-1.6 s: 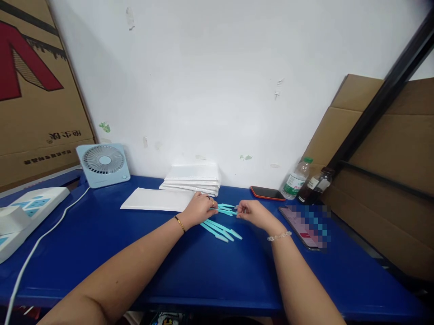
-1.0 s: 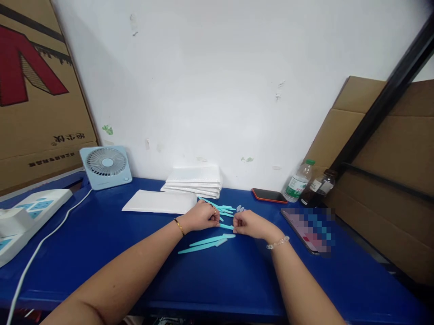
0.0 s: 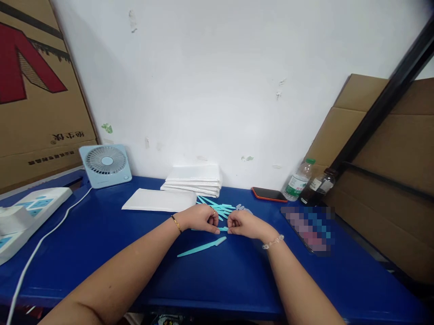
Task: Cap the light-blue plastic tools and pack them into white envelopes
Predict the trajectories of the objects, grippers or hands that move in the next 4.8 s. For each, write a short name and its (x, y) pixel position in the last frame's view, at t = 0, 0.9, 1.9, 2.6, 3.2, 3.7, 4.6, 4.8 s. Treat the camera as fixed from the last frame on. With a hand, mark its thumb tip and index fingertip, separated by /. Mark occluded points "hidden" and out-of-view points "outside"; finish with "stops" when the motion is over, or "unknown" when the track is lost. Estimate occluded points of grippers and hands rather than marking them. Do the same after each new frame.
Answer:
small clear plastic cap: hidden hidden hidden hidden (241, 216) (236, 222) stops
left hand: (219, 233)/(215, 228) (206, 249)/(207, 244) (215, 207)/(214, 210) (216, 208)/(215, 211) (219, 230)/(216, 226) (210, 219)/(209, 219) stops
right hand: (229, 233)/(230, 231) (240, 211)/(239, 215) (240, 205)/(239, 206) (238, 207)/(239, 210) (245, 213)/(242, 216) (242, 222)/(240, 222) stops

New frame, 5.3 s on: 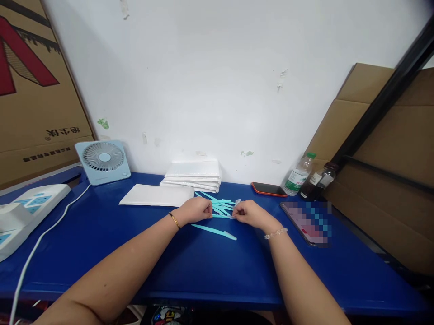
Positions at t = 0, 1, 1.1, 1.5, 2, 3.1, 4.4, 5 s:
light-blue plastic tool: (218, 216) (216, 231) stops
light-blue plastic tool: hidden (212, 210) (213, 210) (217, 213) (218, 216) (219, 222) (217, 225) (217, 225)
small clear plastic cap: hidden (244, 213) (244, 213) (235, 215) (229, 217) (232, 224) hidden hidden
left hand: (211, 217)/(210, 217) (209, 208)/(210, 206) (210, 208)/(209, 207) (213, 212)/(210, 214) (215, 215)/(215, 217) (221, 221)/(218, 221) (213, 211)/(213, 213) (212, 207)/(211, 208)
right hand: (237, 216)/(235, 221) (249, 215)/(247, 215) (249, 216)/(247, 216) (243, 217)/(236, 218) (236, 217)/(231, 219) (235, 220)/(233, 222) (238, 215)/(237, 215) (242, 209)/(242, 210)

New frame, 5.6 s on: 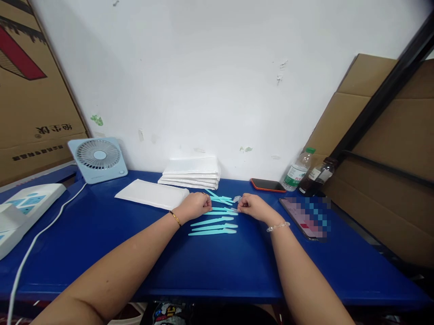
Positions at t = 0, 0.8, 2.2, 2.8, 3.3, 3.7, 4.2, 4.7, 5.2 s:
light-blue plastic tool: (218, 209) (221, 218) stops
light-blue plastic tool: hidden (215, 200) (220, 214) stops
small clear plastic cap: hidden (254, 197) (242, 210) (239, 210) (234, 213) hidden hidden hidden hidden
left hand: (211, 209)/(208, 210) (208, 200)/(208, 198) (213, 216)/(211, 217) (209, 214)/(208, 213) (209, 213)/(209, 214) (212, 202)/(217, 197) (211, 200)/(211, 201) (210, 194)/(209, 198) (213, 195)/(212, 199)
right hand: (241, 209)/(240, 212) (257, 199)/(252, 197) (249, 211)/(247, 213) (245, 210)/(244, 212) (239, 213)/(237, 215) (240, 202)/(241, 202) (241, 201)/(240, 202) (237, 196)/(236, 196) (234, 198)/(231, 199)

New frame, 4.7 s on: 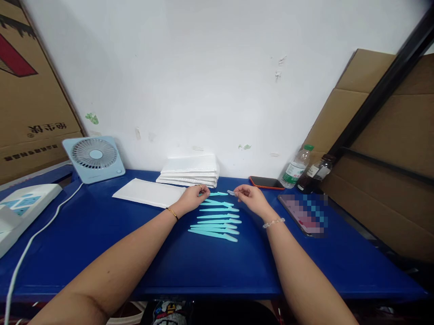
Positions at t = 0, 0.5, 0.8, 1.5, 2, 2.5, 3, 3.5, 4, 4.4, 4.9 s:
light-blue plastic tool: (214, 194) (217, 195) (217, 207) hidden hidden hidden hidden hidden hidden hidden hidden
small clear plastic cap: hidden hidden (241, 198) (237, 195) (236, 192) (229, 194) hidden hidden hidden hidden hidden
small clear plastic cap: hidden hidden (236, 193) hidden hidden hidden (234, 196) (232, 196) (230, 202) hidden hidden
left hand: (209, 193)/(208, 196) (212, 194)/(211, 197) (214, 201)/(213, 203) (208, 198)/(207, 202) (208, 191)/(208, 196) (211, 192)/(210, 197) (207, 200)/(207, 201) (206, 195)/(205, 197) (210, 201)/(210, 200) (211, 227)/(214, 216) (212, 217)/(213, 211)
right hand: (236, 193)/(235, 194) (232, 196)/(230, 197) (243, 191)/(239, 191) (240, 196)/(239, 198) (239, 188)/(236, 189) (233, 192)/(231, 192) (237, 197)/(237, 197) (236, 198)/(235, 198) (230, 203)/(230, 203) (228, 233)/(224, 216) (221, 215)/(219, 210)

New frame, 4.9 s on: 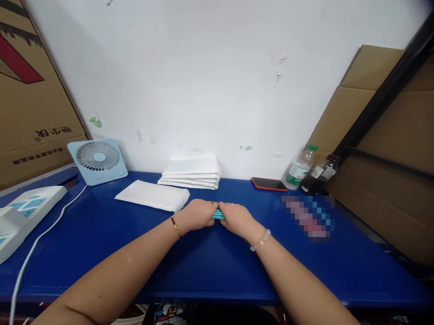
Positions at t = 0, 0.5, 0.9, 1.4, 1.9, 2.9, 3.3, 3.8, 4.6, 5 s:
white padded envelope: (152, 196) (162, 197) (170, 198) (162, 279) (185, 251) (196, 219) (186, 215) (186, 219) (187, 222) (190, 223)
bundle of light-blue plastic tools: (218, 215) (221, 205) (237, 192) (239, 193) (239, 192) (244, 195) (236, 207) (223, 214) (223, 228) hidden
right hand: (222, 217)/(220, 212) (229, 212)/(232, 211) (242, 201)/(246, 202) (244, 202)/(250, 203) (245, 201)/(251, 203) (250, 207)/(253, 206) (246, 218)/(248, 217) (228, 218)/(221, 210) (231, 196)/(220, 193) (229, 218)/(230, 223)

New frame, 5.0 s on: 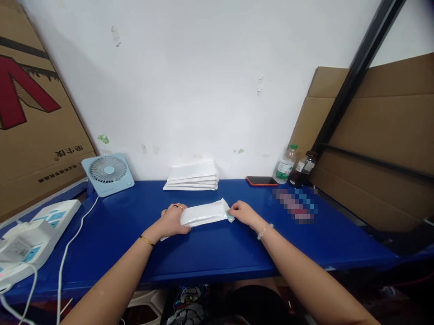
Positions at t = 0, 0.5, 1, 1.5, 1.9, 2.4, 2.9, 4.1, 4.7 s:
white padded envelope: (200, 216) (211, 186) (227, 191) (231, 182) (244, 180) (241, 182) stops
white padded envelope: (192, 170) (192, 170) (192, 170) (192, 170) (192, 170) (192, 170) (205, 194) (182, 172) (157, 207)
bundle of light-blue plastic tools: hidden hidden hidden hidden hidden hidden hidden (222, 206) (218, 217)
left hand: (189, 230)/(189, 213) (216, 223)/(202, 186) (221, 194)/(225, 189) (217, 196)/(226, 201) (211, 196)/(215, 197) (208, 193)/(211, 194) (186, 183)/(190, 181) (185, 153)/(183, 150) (200, 205)/(193, 192)
right hand: (230, 211)/(232, 215) (223, 152)/(228, 153) (240, 126)/(236, 136) (253, 160)/(252, 162) (259, 175)/(259, 175) (217, 176)/(216, 168) (234, 203)/(225, 199) (231, 211)/(231, 207) (230, 220)/(225, 211)

